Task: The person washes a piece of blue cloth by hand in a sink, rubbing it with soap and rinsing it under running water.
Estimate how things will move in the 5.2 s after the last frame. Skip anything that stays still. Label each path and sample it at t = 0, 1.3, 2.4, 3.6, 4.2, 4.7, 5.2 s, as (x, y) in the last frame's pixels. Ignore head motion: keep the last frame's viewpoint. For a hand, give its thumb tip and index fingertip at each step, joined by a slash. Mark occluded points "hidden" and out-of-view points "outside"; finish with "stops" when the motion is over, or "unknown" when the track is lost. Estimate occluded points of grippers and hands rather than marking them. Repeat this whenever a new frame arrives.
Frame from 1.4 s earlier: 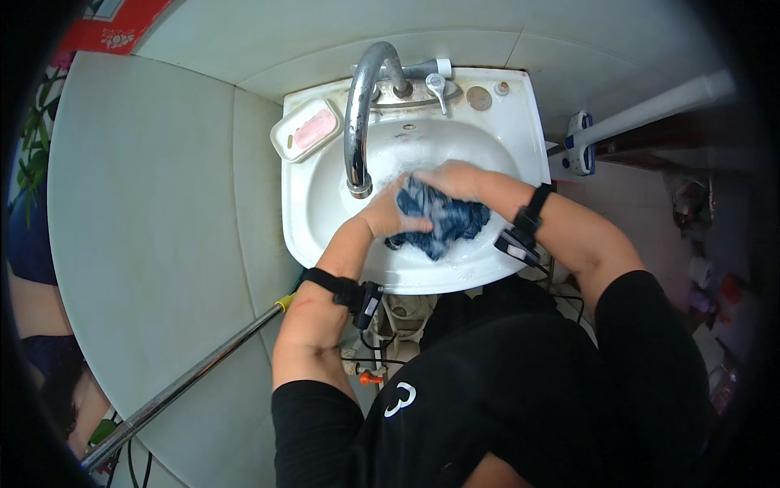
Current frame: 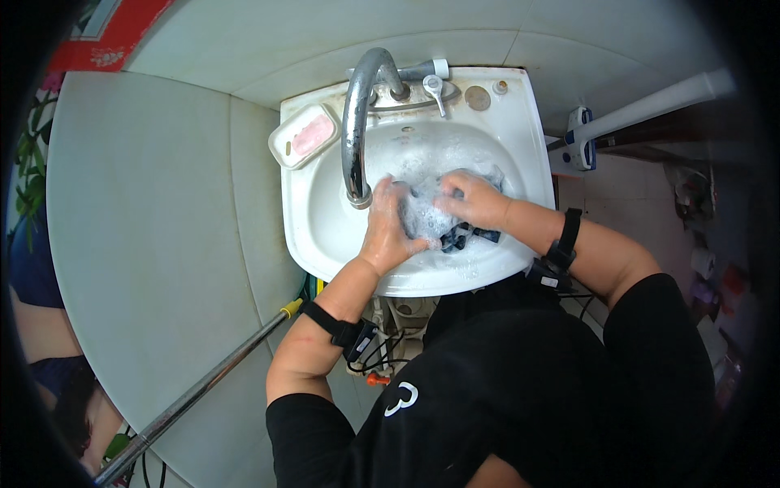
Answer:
light grey-blue cloth: (425, 213) (414, 184) (417, 218) (454, 232) (442, 248) (457, 232) (468, 241)
dark blue patterned cloth: (464, 232) (454, 229) (445, 219) (470, 241) stops
left hand: (428, 232)/(416, 189) (421, 221)/(390, 160) (415, 197)/(392, 189) (451, 235)/(446, 224) (439, 240)/(426, 229) (443, 245)/(439, 231) (450, 256)/(447, 246)
right hand: (437, 201)/(439, 192) (423, 183)/(432, 164) (428, 189)/(431, 184) (470, 87)/(463, 84) (362, 185)/(356, 199) (483, 99)/(484, 93) (406, 172)/(408, 172)

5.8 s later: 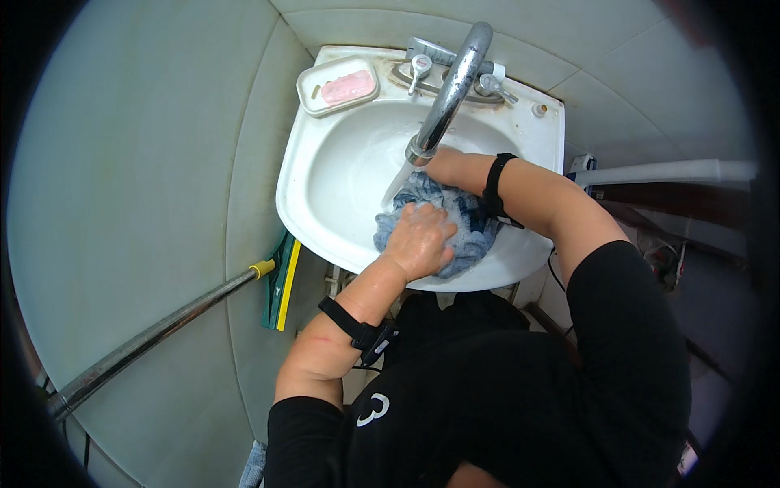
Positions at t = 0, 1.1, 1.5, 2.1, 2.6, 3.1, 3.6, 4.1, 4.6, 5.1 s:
light grey-blue cloth: (461, 244) (419, 216) (446, 192) (394, 190) (373, 196) (387, 202) (380, 176) (394, 183) (448, 181) (402, 187)
left hand: (447, 248)/(447, 237) (375, 186)/(347, 177) (369, 169)/(375, 168) (371, 164)/(390, 158) (350, 167)/(381, 170) (368, 182)/(370, 169) (383, 193)/(353, 171) (364, 192)/(334, 189) (399, 189)/(399, 171) (350, 158)/(357, 159)
right hand: (423, 162)/(420, 166) (400, 162)/(399, 133) (360, 192)/(361, 182) (397, 135)/(401, 129) (376, 174)/(373, 148) (385, 169)/(381, 163) (399, 168)/(400, 142) (445, 185)/(435, 173) (507, 174)/(488, 156) (428, 139)/(426, 134)

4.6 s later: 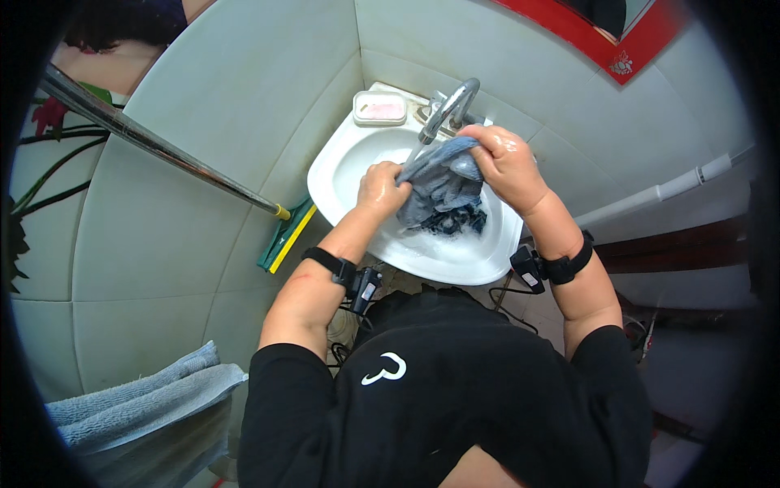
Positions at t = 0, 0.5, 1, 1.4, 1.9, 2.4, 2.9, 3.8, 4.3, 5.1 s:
light grey-blue cloth: (439, 177) (404, 189) (396, 174) (408, 181) (393, 182) (399, 172) (387, 182) (444, 185) (416, 182) (398, 171)
left hand: (403, 183)/(405, 173) (374, 155)/(377, 160) (390, 169)/(389, 162) (390, 186)/(387, 155) (358, 149)/(356, 154) (403, 172)/(393, 146) (424, 198)/(398, 150) (409, 178)/(410, 170) (405, 165)/(388, 176) (388, 149)/(393, 151)
right hand: (473, 147)/(464, 136) (431, 151)/(430, 152) (404, 201)/(418, 170) (425, 175)/(420, 162) (428, 182)/(433, 173) (407, 162)/(418, 153) (410, 160)/(410, 157) (479, 169)/(484, 161) (429, 169)/(432, 147) (410, 211)/(424, 159)

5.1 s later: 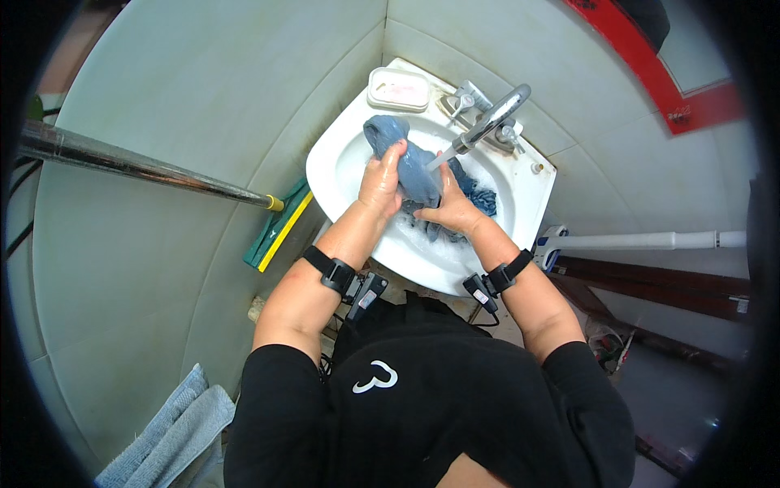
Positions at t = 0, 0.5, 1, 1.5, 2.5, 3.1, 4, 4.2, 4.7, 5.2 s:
light grey-blue cloth: (409, 165) (410, 184) (409, 179) (416, 182) (409, 182) (398, 198) (443, 199) (455, 194) (442, 184) (403, 180)
left hand: (407, 144)/(409, 144) (391, 160)/(417, 167) (399, 162)/(412, 161) (415, 169)/(409, 153) (366, 175)/(351, 158) (404, 174)/(416, 176) (428, 234)/(434, 216) (433, 230)/(412, 179) (406, 163)/(406, 157) (393, 169)/(401, 166)
right hand: (419, 212)/(441, 155) (416, 188)/(419, 158) (418, 160)/(425, 155) (441, 165)/(424, 171) (451, 155)/(454, 140) (412, 177)/(416, 170) (472, 180)/(466, 158) (502, 200)/(489, 178) (508, 207)/(503, 187) (437, 160)/(420, 164)

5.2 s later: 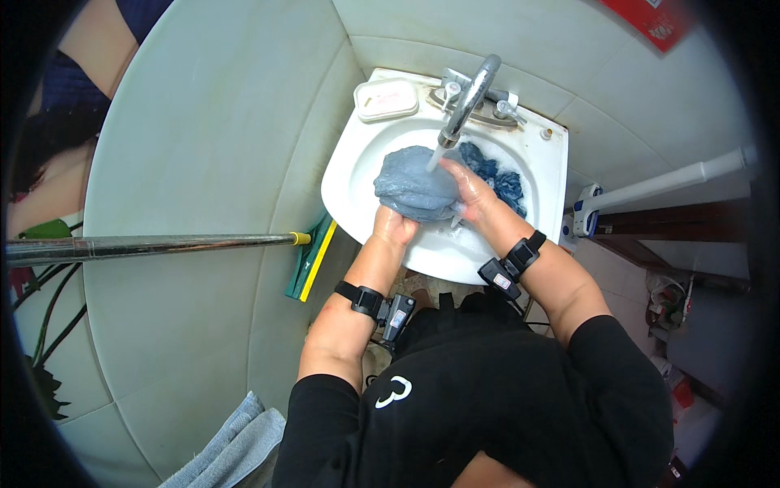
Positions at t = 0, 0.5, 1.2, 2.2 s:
light grey-blue cloth: (417, 184) (426, 179) (429, 182) (556, 164)
left hand: (404, 176)/(412, 171) (388, 157)/(427, 166) (405, 165)/(416, 161) (440, 189)/(435, 186)
right hand: (442, 156)/(430, 163) (431, 160)/(435, 145) (436, 159)/(436, 149) (582, 143)/(571, 144)

